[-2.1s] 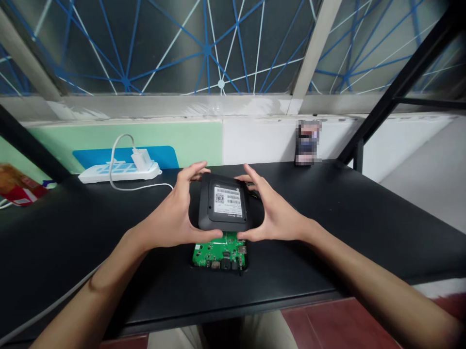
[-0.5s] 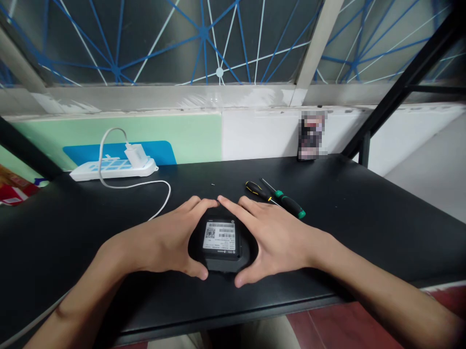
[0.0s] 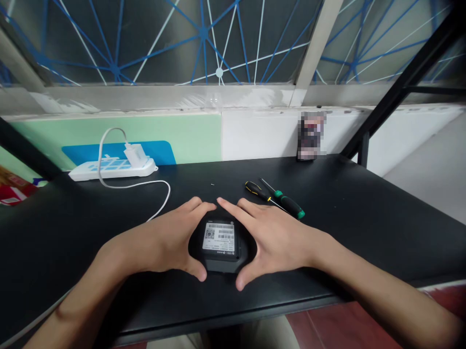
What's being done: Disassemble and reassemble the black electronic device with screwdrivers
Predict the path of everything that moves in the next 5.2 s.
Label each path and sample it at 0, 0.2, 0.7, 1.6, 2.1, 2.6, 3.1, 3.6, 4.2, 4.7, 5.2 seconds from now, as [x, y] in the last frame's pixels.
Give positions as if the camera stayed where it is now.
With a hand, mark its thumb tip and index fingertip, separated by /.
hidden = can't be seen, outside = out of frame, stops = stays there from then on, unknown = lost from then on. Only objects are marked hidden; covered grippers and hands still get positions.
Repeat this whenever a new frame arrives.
black device cover with white label: [221, 240] [220, 236] [222, 228] [223, 229] stops
yellow and black screwdriver: [261, 193] [261, 193] [261, 193] [261, 193] [261, 193] [261, 193] [261, 193] [261, 193] [254, 189] [265, 175] [266, 173]
left hand: [204, 273]/[223, 219] [204, 268]/[215, 219] [209, 260]/[214, 217] [208, 260]/[213, 210] [211, 264]/[214, 204] [211, 261]/[212, 206] [214, 266]/[219, 207] [212, 262]/[215, 205] [216, 261]/[219, 203] [214, 270]/[220, 204] [214, 268]/[217, 205]
right hand: [237, 290]/[219, 197] [237, 279]/[221, 196] [241, 265]/[225, 191] [238, 267]/[224, 194] [239, 270]/[225, 191] [239, 267]/[225, 195] [241, 269]/[229, 195] [238, 269]/[227, 195] [255, 183]/[258, 174] [259, 174]/[259, 161] [269, 167]/[275, 154]

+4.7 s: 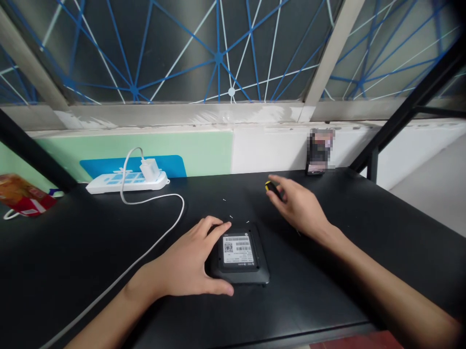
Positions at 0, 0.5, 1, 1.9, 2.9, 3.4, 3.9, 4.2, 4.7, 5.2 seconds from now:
yellow and black screwdriver: [277, 193] [279, 192] [273, 193] [275, 194] [280, 201] [285, 200] [286, 203] [292, 205] [286, 197] [281, 198]
small silver screw: [231, 216] [231, 216] [231, 216] [236, 215] [248, 230] [249, 230] hidden hidden hidden hidden
left hand: [232, 293]/[235, 223] [232, 291]/[231, 223] [235, 304]/[232, 225] [221, 236]/[207, 247] [227, 249]/[220, 245] [226, 250]/[221, 245] [228, 254]/[223, 245] [228, 267]/[223, 248] [215, 303]/[220, 254] [222, 299]/[220, 258]
right hand: [271, 192]/[271, 178] [283, 188]/[289, 175] [277, 194]/[284, 182] [282, 190]/[288, 179] [290, 191]/[286, 180] [295, 193]/[292, 177] [297, 197]/[294, 181] [303, 203]/[301, 183] [292, 194]/[296, 175] [285, 194]/[288, 176]

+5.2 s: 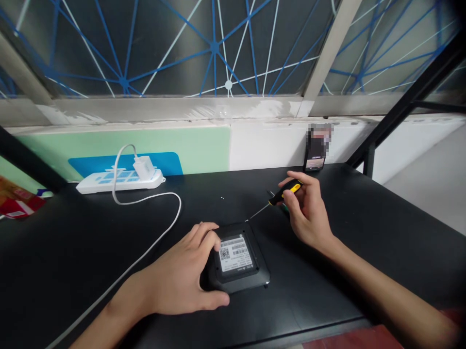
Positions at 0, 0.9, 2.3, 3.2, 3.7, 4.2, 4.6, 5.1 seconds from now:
black device cover with white label: [237, 257] [232, 246] stops
yellow and black screwdriver: [280, 196] [279, 201] [285, 197] [253, 199] [263, 192] [258, 209] [254, 216] [252, 218]
small silver screw: [222, 198] [222, 198] [222, 198] [220, 199] [220, 197] [221, 235] [216, 246] hidden
small silver screw: [247, 220] [252, 246] hidden hidden hidden hidden hidden hidden
left hand: [221, 300]/[219, 258] [218, 280]/[222, 237] [218, 280]/[223, 236] [222, 278]/[219, 222] [223, 279]/[218, 222] [197, 223]/[208, 231] [202, 233]/[213, 246] [205, 242]/[219, 257]
right hand: [284, 192]/[288, 174] [287, 190]/[285, 174] [295, 192]/[300, 170] [256, 205]/[265, 196] [268, 197]/[280, 187] [264, 201]/[268, 192] [260, 206]/[261, 196] [258, 208]/[258, 198]

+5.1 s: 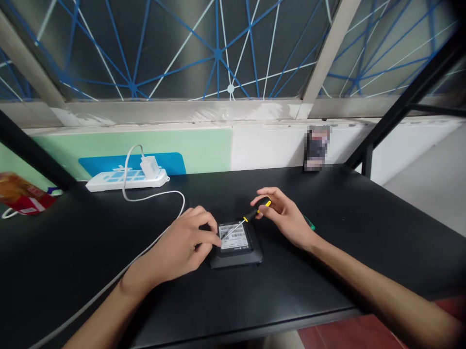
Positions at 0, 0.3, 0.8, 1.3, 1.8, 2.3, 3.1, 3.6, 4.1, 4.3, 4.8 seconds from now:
yellow and black screwdriver: [253, 214] [253, 214] [272, 198] [268, 204] [272, 194] [280, 193] [277, 194] [278, 193] [279, 195] [278, 195] [275, 192]
left hand: [208, 235]/[222, 250] [207, 240]/[220, 255] [205, 242]/[220, 255] [204, 246]/[219, 252] [225, 263]/[228, 228] [224, 271]/[229, 217] [225, 276]/[230, 220] unknown
right hand: [258, 205]/[259, 195] [258, 205]/[259, 195] [276, 184]/[274, 177] [259, 205]/[257, 194] [267, 196]/[266, 180] [285, 185]/[292, 170] [283, 188]/[291, 172] [284, 186]/[293, 172] [285, 186]/[293, 171] [284, 187]/[292, 172] [288, 188]/[287, 168]

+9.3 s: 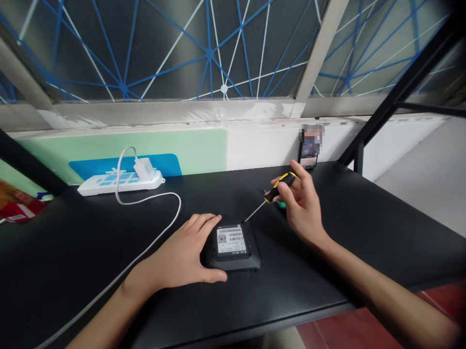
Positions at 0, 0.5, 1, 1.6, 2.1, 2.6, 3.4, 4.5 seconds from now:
yellow and black screwdriver: [275, 192] [267, 203] [268, 205] [270, 206] [266, 201] stops
left hand: [224, 276]/[224, 219] [222, 268]/[221, 216] stops
right hand: [279, 184]/[287, 162] [270, 193]/[270, 174] [275, 190]/[269, 177] [273, 191]/[269, 178] [271, 192]/[267, 173] [273, 190]/[268, 172] [270, 191]/[268, 179] [274, 190]/[267, 176]

